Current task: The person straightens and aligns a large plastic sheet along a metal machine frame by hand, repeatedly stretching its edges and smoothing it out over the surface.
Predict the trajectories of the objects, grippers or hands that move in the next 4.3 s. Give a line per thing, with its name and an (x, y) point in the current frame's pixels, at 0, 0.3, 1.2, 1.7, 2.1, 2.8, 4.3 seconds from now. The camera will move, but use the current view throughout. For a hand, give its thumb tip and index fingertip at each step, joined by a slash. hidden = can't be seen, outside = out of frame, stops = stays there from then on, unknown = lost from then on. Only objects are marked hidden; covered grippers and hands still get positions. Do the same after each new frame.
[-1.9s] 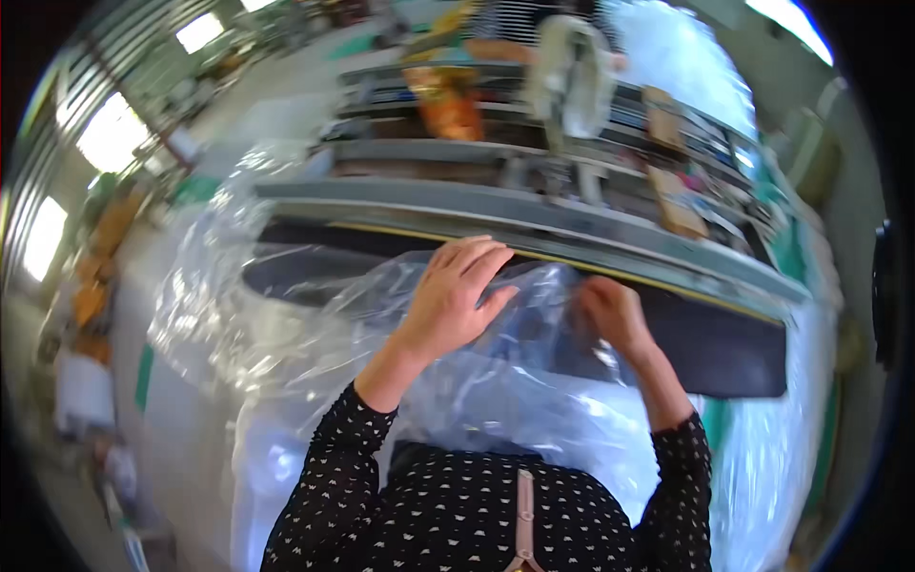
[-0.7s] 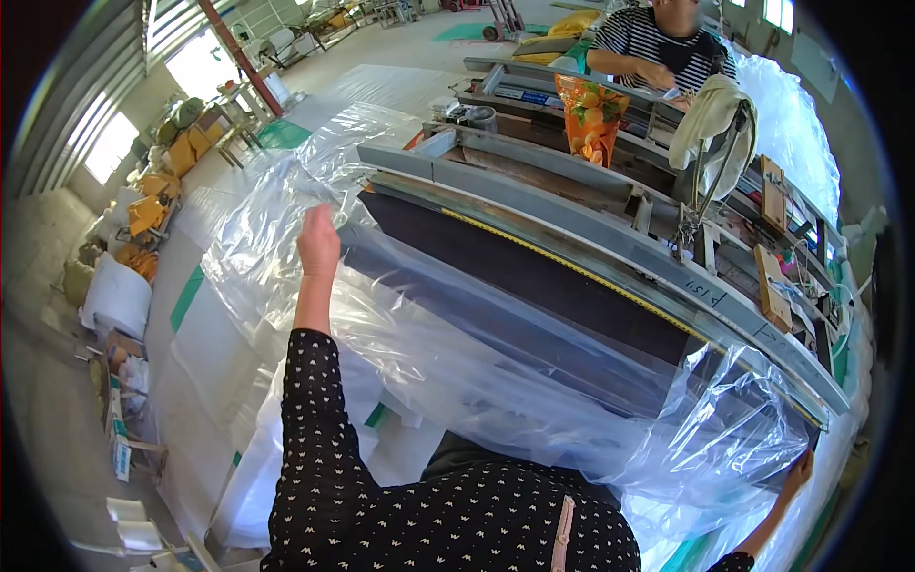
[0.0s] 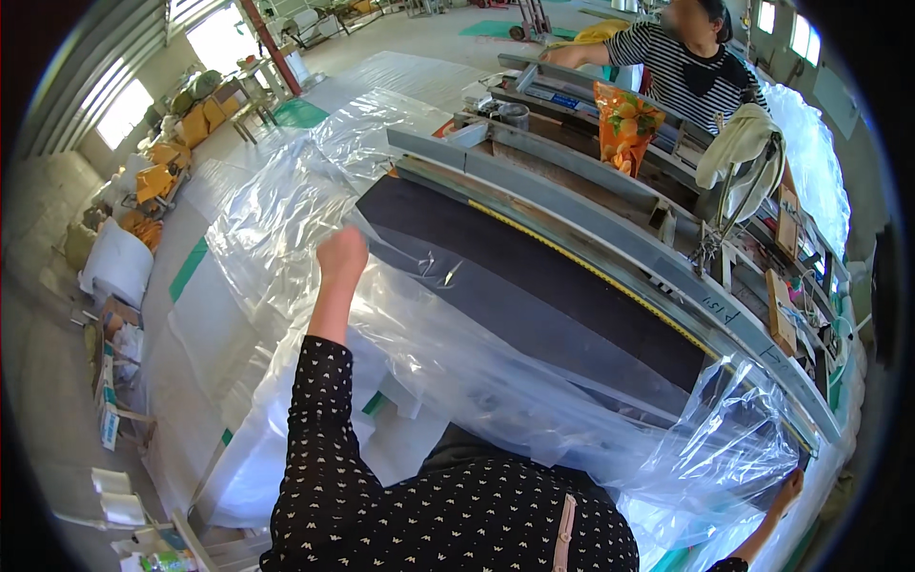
large clear plastic sheet: (522, 386) (516, 390) (568, 401) (611, 411) (585, 405) (608, 418) (614, 408)
left hand: (357, 241)/(354, 242) (353, 225)/(352, 225) (526, 300)/(523, 301) (437, 246)/(425, 219) (624, 318)/(599, 338) (614, 318)/(597, 319) (537, 215)/(532, 213)
right hand: (808, 458)/(815, 453) (724, 419)/(731, 412) (765, 453)/(767, 448) (753, 436)/(753, 434) (750, 436)/(751, 432) (752, 434)/(753, 431) (776, 414)/(779, 409)

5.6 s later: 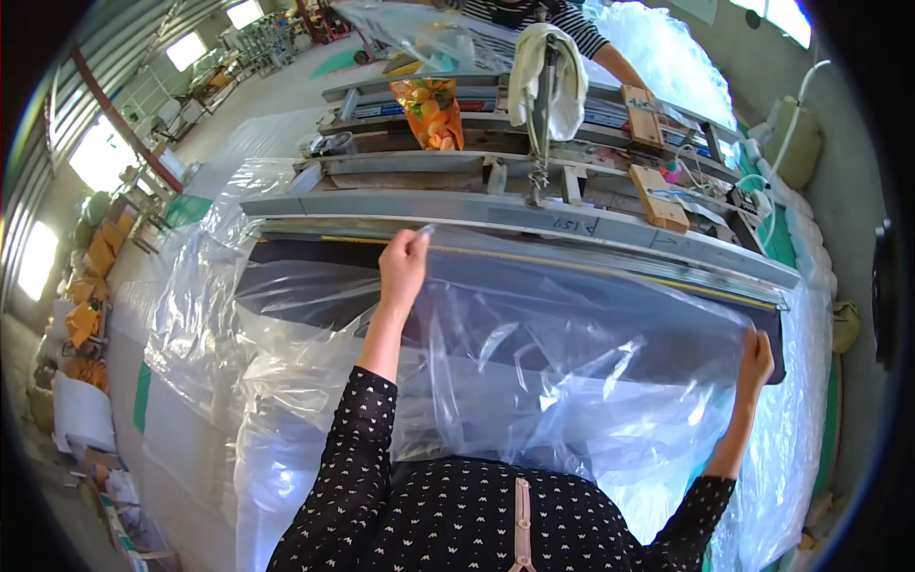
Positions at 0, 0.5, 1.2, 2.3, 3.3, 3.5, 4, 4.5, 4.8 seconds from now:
large clear plastic sheet: (515, 365) (586, 391) (515, 368) (591, 391) (467, 363) (479, 364) (525, 371) (537, 362) (522, 360)
left hand: (427, 237)/(422, 246) (608, 265)/(606, 285) (488, 445)/(491, 440) (516, 285)/(510, 280) (302, 263)/(287, 254) (305, 254)/(290, 243) (470, 378)/(468, 367) (512, 412)/(513, 398) (534, 424)/(538, 421)
right hand: (750, 333)/(749, 349) (747, 438)/(748, 442) (614, 252)/(604, 259) (727, 341)/(720, 345) (771, 331)/(773, 329) (764, 328)/(770, 316) (759, 316)/(759, 321) stops

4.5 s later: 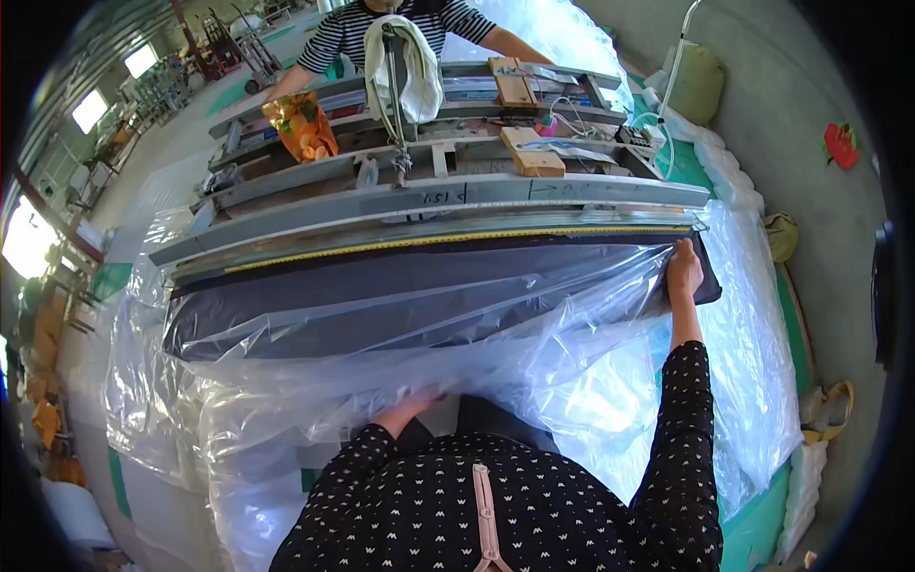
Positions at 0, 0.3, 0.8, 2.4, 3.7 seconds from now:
large clear plastic sheet: (457, 343) (441, 345) (439, 362) (310, 393) (375, 373)
left hand: (451, 399)/(449, 386) (473, 404)/(477, 401) (308, 414)/(301, 356) (60, 420)/(58, 415) (202, 334)/(187, 329)

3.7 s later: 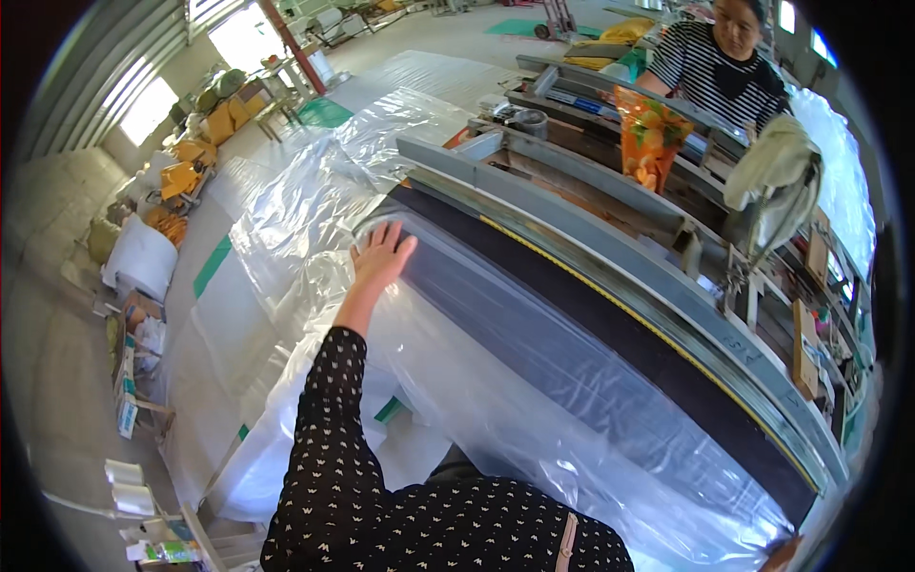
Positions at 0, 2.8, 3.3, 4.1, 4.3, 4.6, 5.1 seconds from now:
large clear plastic sheet: (543, 400) (659, 443) (607, 406) (594, 440) (598, 451) (594, 453) (563, 426)
left hand: (413, 242)/(397, 224) (425, 190)/(425, 186) (453, 194)/(448, 198) (587, 290)/(579, 297) (624, 325)/(614, 334) (611, 317)/(599, 323) (490, 307)/(487, 281)

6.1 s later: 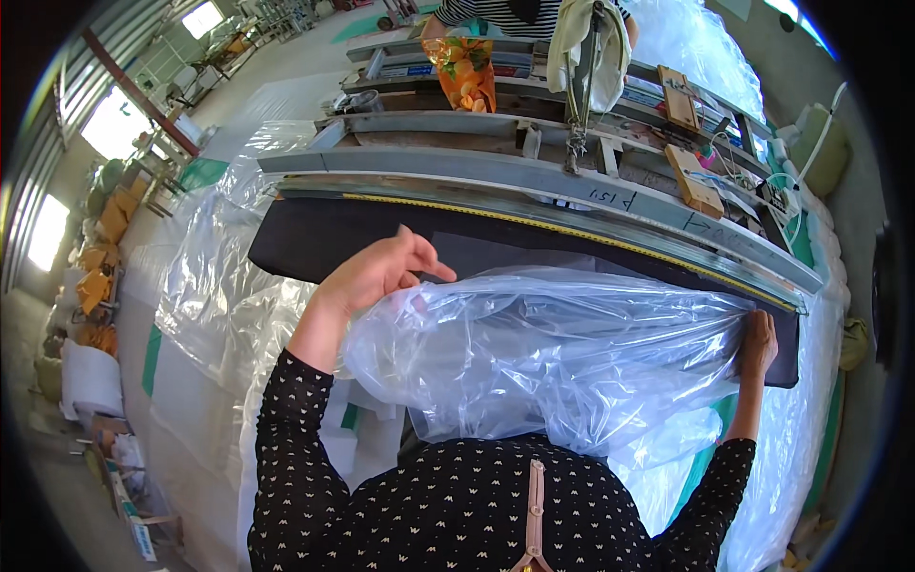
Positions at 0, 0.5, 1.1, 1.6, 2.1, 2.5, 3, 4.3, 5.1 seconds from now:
large clear plastic sheet: (543, 350) (541, 352) (547, 356) (555, 354) (551, 331) (550, 322) (538, 326) (570, 372) (586, 402)
left hand: (408, 237)/(433, 265) (423, 283)/(422, 281) (428, 250)/(421, 248) (433, 233)/(434, 232) (356, 183)/(357, 181) (391, 187)/(388, 189) (372, 193)/(368, 194) (480, 279)/(482, 260) (544, 300)/(608, 323)
right hand: (757, 318)/(755, 315) (756, 316)/(754, 314) (755, 341)/(755, 339) (772, 354)/(771, 353) (786, 306)/(790, 295) (746, 266)/(749, 262) (753, 285)/(757, 293) (588, 263)/(585, 262) (581, 292)/(571, 284)

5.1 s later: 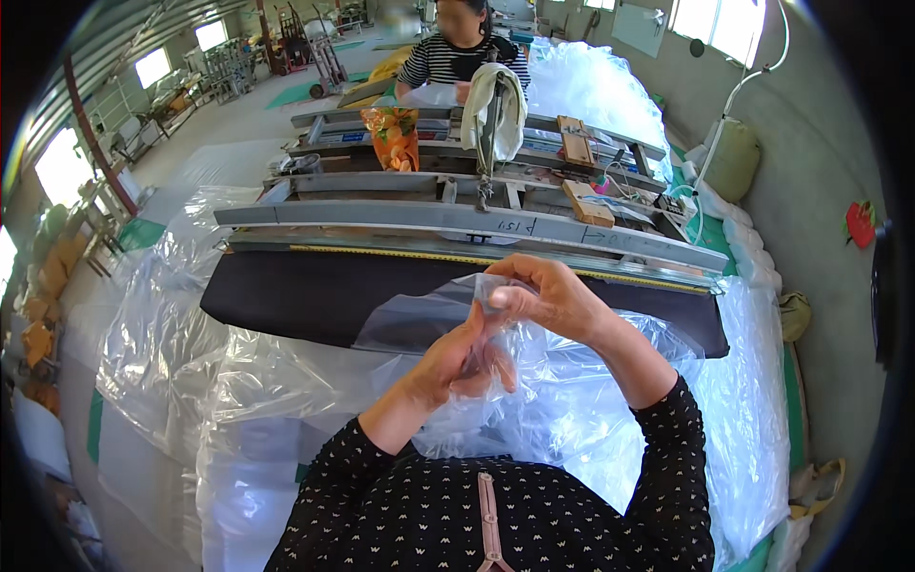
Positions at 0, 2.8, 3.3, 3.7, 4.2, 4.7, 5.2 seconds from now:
large clear plastic sheet: (522, 379) (373, 363) (431, 376) (427, 376) (424, 378) (441, 390) (452, 387)
left hand: (471, 302)/(526, 317) (161, 321)/(149, 303) (247, 302)/(246, 303) (240, 280)/(230, 271) (224, 282)/(217, 282) (290, 404)/(298, 402) (279, 400)/(275, 395)
right hand: (498, 286)/(490, 285) (671, 302)/(677, 290) (735, 342)/(738, 336) (734, 340)/(737, 335) (748, 339)/(751, 336) (734, 332)/(738, 332) (733, 328)/(734, 328)

